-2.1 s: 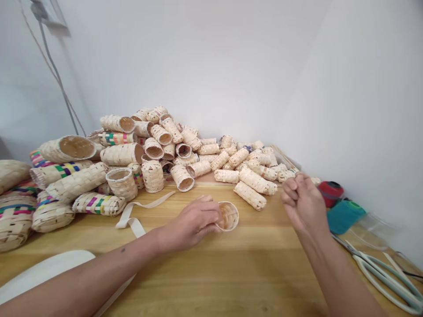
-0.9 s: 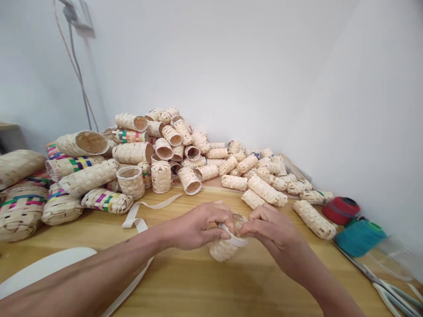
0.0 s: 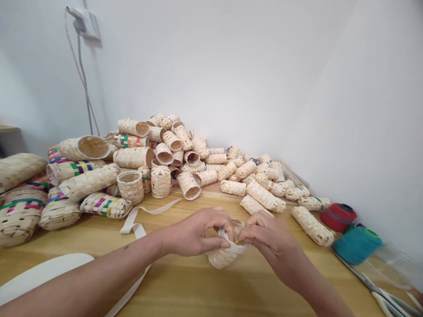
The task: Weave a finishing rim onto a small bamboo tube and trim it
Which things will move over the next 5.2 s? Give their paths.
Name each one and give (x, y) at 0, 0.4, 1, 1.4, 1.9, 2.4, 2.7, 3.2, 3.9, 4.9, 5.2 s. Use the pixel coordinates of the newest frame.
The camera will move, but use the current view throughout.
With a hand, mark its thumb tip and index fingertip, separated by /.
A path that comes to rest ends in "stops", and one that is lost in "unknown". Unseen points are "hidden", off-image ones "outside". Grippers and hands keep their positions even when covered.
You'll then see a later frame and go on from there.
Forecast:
small woven bamboo tube with white rim: (225, 248) (227, 251) (227, 251) (225, 247) (223, 244) (223, 237) (225, 240) (230, 245) (232, 248) (226, 241) (226, 237)
left hand: (234, 247)/(231, 247) (233, 252)/(233, 251) (234, 248)/(229, 240) (234, 237)/(228, 231) (233, 230)/(228, 225) (226, 222)/(222, 218) (230, 226)/(231, 216) (226, 224)/(241, 217) (231, 230)/(237, 233) (229, 220)/(227, 225) (228, 219)/(227, 224)
right hand: (247, 234)/(239, 242) (246, 235)/(239, 250) (243, 234)/(236, 242) (244, 231)/(232, 232) (247, 235)/(240, 246) (348, 213)/(355, 215) (246, 221)/(243, 213) (243, 222)/(240, 234) (242, 222)/(236, 230) stops

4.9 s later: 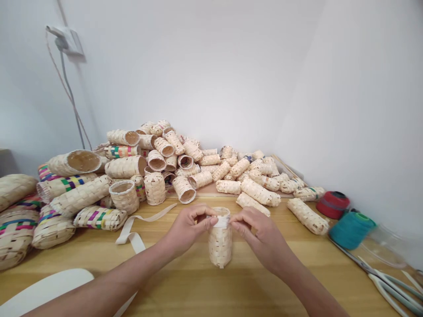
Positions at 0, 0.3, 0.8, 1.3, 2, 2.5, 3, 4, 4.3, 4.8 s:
small woven bamboo tube with white rim: (220, 240) (220, 236) (216, 226) (216, 215) (221, 218) (229, 231) (225, 236) (218, 232) stops
left hand: (220, 219)/(220, 224) (220, 218)/(220, 223) (219, 219)/(221, 225) (218, 225)/(219, 231) (222, 231)/(228, 233) (230, 243)/(225, 251) (230, 241)/(221, 249) (225, 230)/(226, 233) stops
right hand: (234, 222)/(230, 227) (233, 222)/(229, 227) (233, 225)/(229, 231) (227, 226)/(227, 235) (233, 222)/(226, 221) (266, 196)/(264, 201) (272, 190)/(272, 201) (238, 224)/(231, 231) (237, 226)/(231, 236) (238, 226)/(230, 237)

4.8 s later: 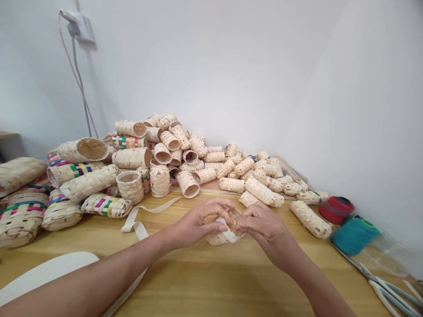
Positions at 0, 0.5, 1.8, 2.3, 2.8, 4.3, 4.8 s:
small woven bamboo tube with white rim: (223, 228) (223, 231) (221, 228) (221, 218) (216, 214) (221, 215) (219, 208)
left hand: (232, 227)/(231, 228) (234, 230)/(234, 232) (229, 223)/(230, 217) (221, 214)/(216, 216) (217, 204)/(215, 207) (223, 214)/(225, 217) (222, 216)/(223, 223)
right hand: (243, 223)/(234, 233) (240, 225)/(238, 240) (238, 221)/(233, 226) (253, 215)/(251, 221) (256, 228)/(251, 236) (236, 218)/(227, 216) (232, 218)/(228, 224)

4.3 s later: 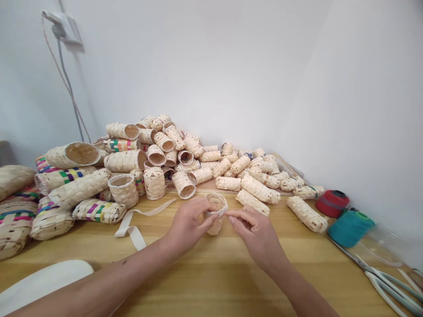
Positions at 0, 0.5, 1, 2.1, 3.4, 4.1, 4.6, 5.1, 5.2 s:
small woven bamboo tube with white rim: (215, 215) (213, 208) (214, 206) (239, 242) (225, 237) (220, 232) (218, 233) (220, 238) (219, 239)
left hand: (218, 213)/(220, 216) (217, 216)/(218, 223) (218, 215)/(218, 220) (238, 258)/(239, 269) (220, 221)/(225, 204) (220, 217)/(222, 203) (217, 218)/(222, 207) (217, 221)/(226, 208) (215, 216)/(219, 201)
right hand: (231, 217)/(222, 215) (227, 218)/(224, 224) (225, 218)/(225, 218) (265, 194)/(261, 201) (243, 206)/(243, 211) (239, 212)/(233, 214) (241, 214)/(239, 219) (245, 210)/(240, 213) (245, 211)/(240, 214)

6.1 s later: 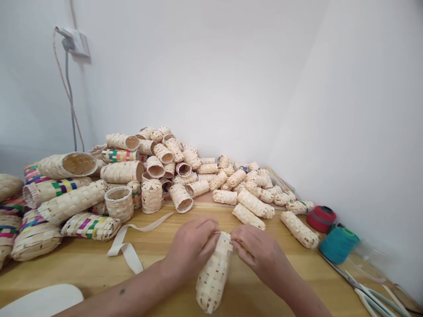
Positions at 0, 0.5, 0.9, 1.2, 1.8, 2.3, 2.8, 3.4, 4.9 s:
small woven bamboo tube with white rim: (214, 273) (224, 266) (226, 269) (220, 272) (223, 279) (221, 275) (219, 285) (220, 266) (217, 251)
left hand: (219, 233)/(221, 238) (220, 224)/(213, 231) (222, 231)/(213, 231) (226, 242)/(215, 236) (226, 245)/(218, 247) (222, 233)/(216, 234) (223, 247)/(218, 250) (228, 246)/(226, 245) (219, 231)/(220, 244)
right hand: (236, 240)/(232, 245) (241, 233)/(232, 231) (237, 237)/(231, 234) (235, 241)/(228, 245) (242, 235)/(236, 234) (234, 236)/(233, 243) (236, 236)/(235, 248) (236, 239)/(233, 249) (234, 236)/(230, 242)

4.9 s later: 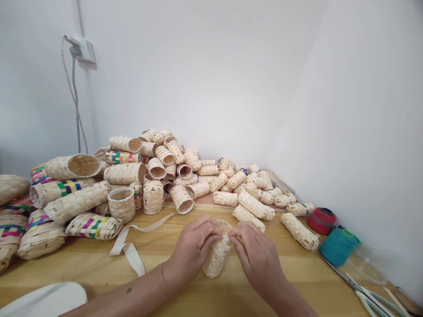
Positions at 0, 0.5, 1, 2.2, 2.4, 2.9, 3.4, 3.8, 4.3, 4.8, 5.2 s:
small woven bamboo tube with white rim: (217, 251) (217, 253) (217, 253) (220, 253) (222, 255) (220, 254) (229, 261) (228, 259) (226, 258) (232, 266) (229, 260)
left hand: (219, 231)/(220, 244) (219, 227)/(219, 239) (216, 231)/(224, 240) (223, 246)/(231, 234) (222, 247)/(229, 232) (216, 235)/(219, 231) (224, 244)/(226, 223) (225, 240)/(221, 228) (227, 244)/(217, 232) (226, 255)/(215, 242) (221, 245)/(224, 226)
right hand: (234, 236)/(230, 243) (234, 235)/(229, 241) (229, 237)/(227, 244) (236, 236)/(229, 243) (236, 239)/(228, 244) (238, 233)/(227, 224) (231, 232)/(221, 223) (222, 254)/(220, 219) (219, 253)/(219, 220) (240, 240)/(228, 221) (229, 250)/(230, 235)

